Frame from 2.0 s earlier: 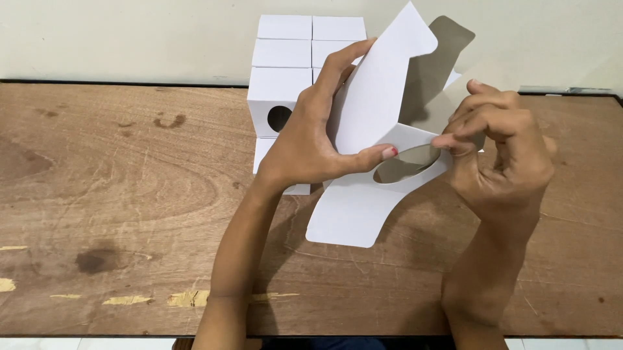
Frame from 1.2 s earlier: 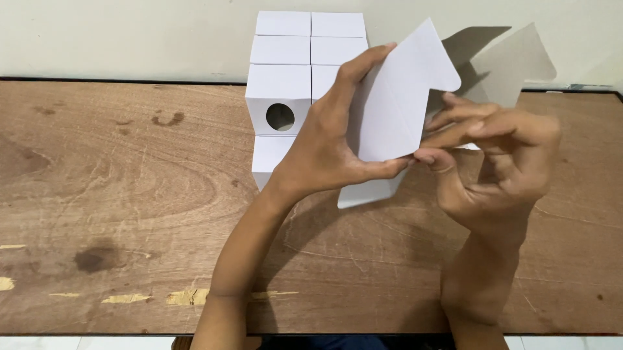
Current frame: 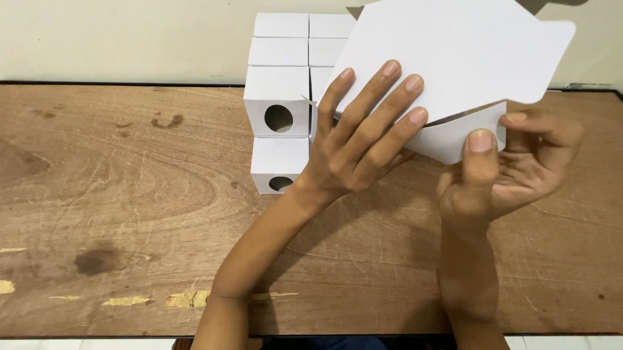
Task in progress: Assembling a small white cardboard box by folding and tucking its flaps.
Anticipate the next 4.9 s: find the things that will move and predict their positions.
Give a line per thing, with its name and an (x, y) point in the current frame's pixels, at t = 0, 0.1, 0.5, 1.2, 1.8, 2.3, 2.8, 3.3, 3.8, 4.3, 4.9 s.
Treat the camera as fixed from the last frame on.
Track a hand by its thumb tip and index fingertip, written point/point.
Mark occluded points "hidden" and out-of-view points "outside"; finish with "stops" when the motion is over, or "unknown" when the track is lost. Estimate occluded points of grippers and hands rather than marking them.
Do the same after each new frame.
white cardboard box with round window: (443, 78) (442, 78) (438, 72) (434, 65) (434, 67) (420, 65) (409, 66) (397, 67) (386, 69) (417, 66) (445, 73)
left hand: (420, 133)/(421, 116) (418, 138)/(417, 113) (424, 139)/(419, 116) (423, 118)/(410, 95) (410, 107)/(407, 94) (402, 128)/(381, 93) (395, 127)/(361, 84) (391, 115)/(347, 80) (387, 114)/(335, 75) (392, 139)/(368, 88) (404, 128)/(403, 116)
right hand: (484, 133)/(517, 129) (484, 138)/(511, 129) (423, 133)/(424, 111) (426, 127)/(438, 125) (426, 131)/(437, 128) (415, 139)/(427, 137) (416, 141)/(426, 136) (419, 142)/(423, 139) (416, 142)/(423, 134) (422, 146)/(432, 144) (428, 156)/(443, 161)

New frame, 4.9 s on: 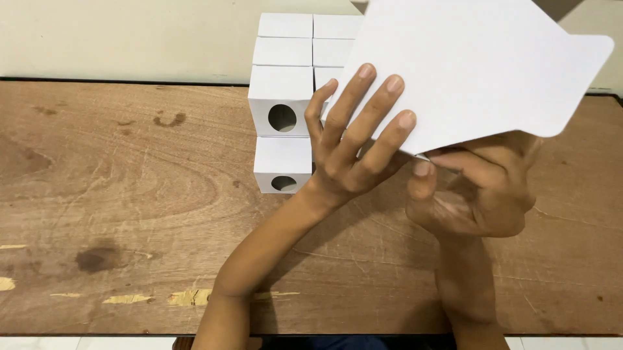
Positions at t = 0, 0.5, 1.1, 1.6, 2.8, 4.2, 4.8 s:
white cardboard box with round window: (448, 78) (464, 88) (443, 119) (387, 120) (375, 118) (353, 109) (348, 106)
left hand: (407, 131)/(406, 119) (423, 163)/(408, 112) (403, 203)/(408, 81) (370, 106)/(373, 91) (359, 137)/(399, 123) (334, 113)/(346, 106) (331, 112)/(337, 105)
right hand: (430, 159)/(444, 164) (420, 180)/(455, 155) (516, 98)/(540, 77) (419, 131)/(413, 114) (436, 109)/(444, 113) (415, 127)/(416, 112) (420, 130)/(416, 109)

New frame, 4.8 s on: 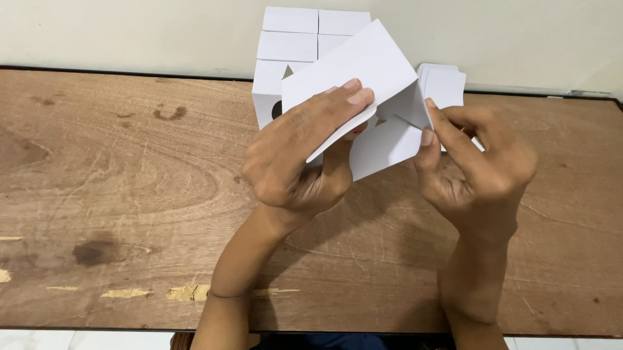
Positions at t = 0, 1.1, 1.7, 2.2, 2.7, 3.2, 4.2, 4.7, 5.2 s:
white cardboard box with round window: (362, 102) (378, 128) (385, 160) (411, 151) (437, 131) (441, 130) (481, 85) (414, 95) (403, 108)
left hand: (346, 108)/(355, 101) (377, 116)/(384, 106) (382, 111)/(390, 110) (375, 136)/(394, 83) (374, 171)/(416, 136) (408, 139)/(421, 131) (388, 138)/(403, 97) (361, 120)/(389, 87) (413, 156)/(391, 162)
right hand: (432, 128)/(429, 107) (413, 162)/(440, 98) (390, 205)/(415, 157) (410, 199)/(443, 144) (408, 175)/(464, 124) (406, 198)/(458, 128) (408, 142)/(619, 130) (442, 234)/(493, 158) (448, 178)/(483, 123)

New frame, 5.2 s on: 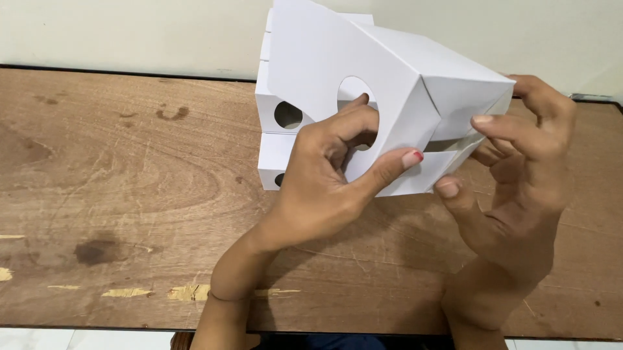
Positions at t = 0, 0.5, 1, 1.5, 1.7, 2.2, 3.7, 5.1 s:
white cardboard box with round window: (404, 107) (415, 95) (412, 97) (433, 86) (436, 83) (444, 91) (453, 81) (389, 71)
left hand: (414, 155)/(392, 161) (400, 141)/(374, 160) (398, 132)/(380, 157) (402, 131)/(396, 147) (394, 131)/(410, 132) (413, 145)/(422, 121) (436, 143)/(435, 119) (394, 134)/(406, 132)
right hand: (449, 177)/(484, 122) (445, 157)/(486, 151) (420, 172)/(465, 128) (438, 152)/(469, 125) (461, 144)/(512, 89) (455, 147)/(522, 50) (509, 128)/(516, 94) (464, 138)/(462, 110)

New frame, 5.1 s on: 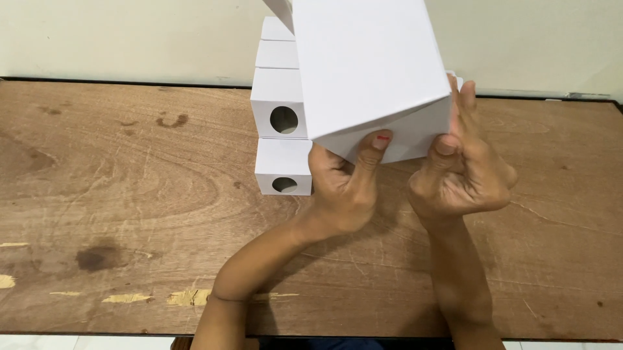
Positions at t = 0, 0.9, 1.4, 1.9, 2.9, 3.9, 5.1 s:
white cardboard box with round window: (375, 78) (354, 78) (430, 88) (444, 90) (471, 114) (401, 128) (394, 119)
left hand: (382, 138)/(394, 135) (370, 133)/(370, 119) (415, 152)/(429, 150) (418, 154)/(431, 151) (424, 190)/(391, 135) (404, 165)/(366, 44) (400, 165)/(353, 39)
right hand: (449, 141)/(448, 113) (431, 126)/(442, 96) (472, 151)/(517, 91) (505, 145)/(527, 108) (492, 183)/(494, 120) (443, 138)/(449, 106) (419, 145)/(433, 143)

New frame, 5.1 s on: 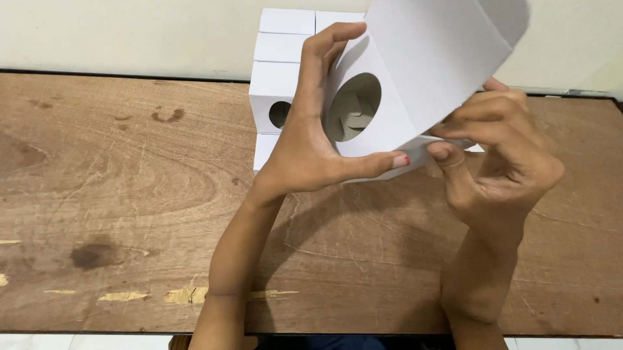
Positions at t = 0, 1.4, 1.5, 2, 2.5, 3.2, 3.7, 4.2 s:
white cardboard box with round window: (399, 112) (391, 127) (392, 132) (393, 143) (404, 157) (400, 150) (401, 148) (391, 149)
left hand: (406, 160)/(359, 27) (369, 155)/(356, 31) (367, 157)/(358, 35) (386, 168)/(379, 48) (397, 197)/(404, 73) (405, 192)/(403, 71) (396, 184)/(388, 59) (382, 173)/(378, 51)
right hand: (424, 140)/(438, 138) (448, 166)/(448, 151) (442, 168)/(440, 170) (426, 166)/(437, 163) (422, 190)/(463, 217) (419, 171)/(435, 199) (420, 175)/(415, 187) (419, 179)/(438, 203)

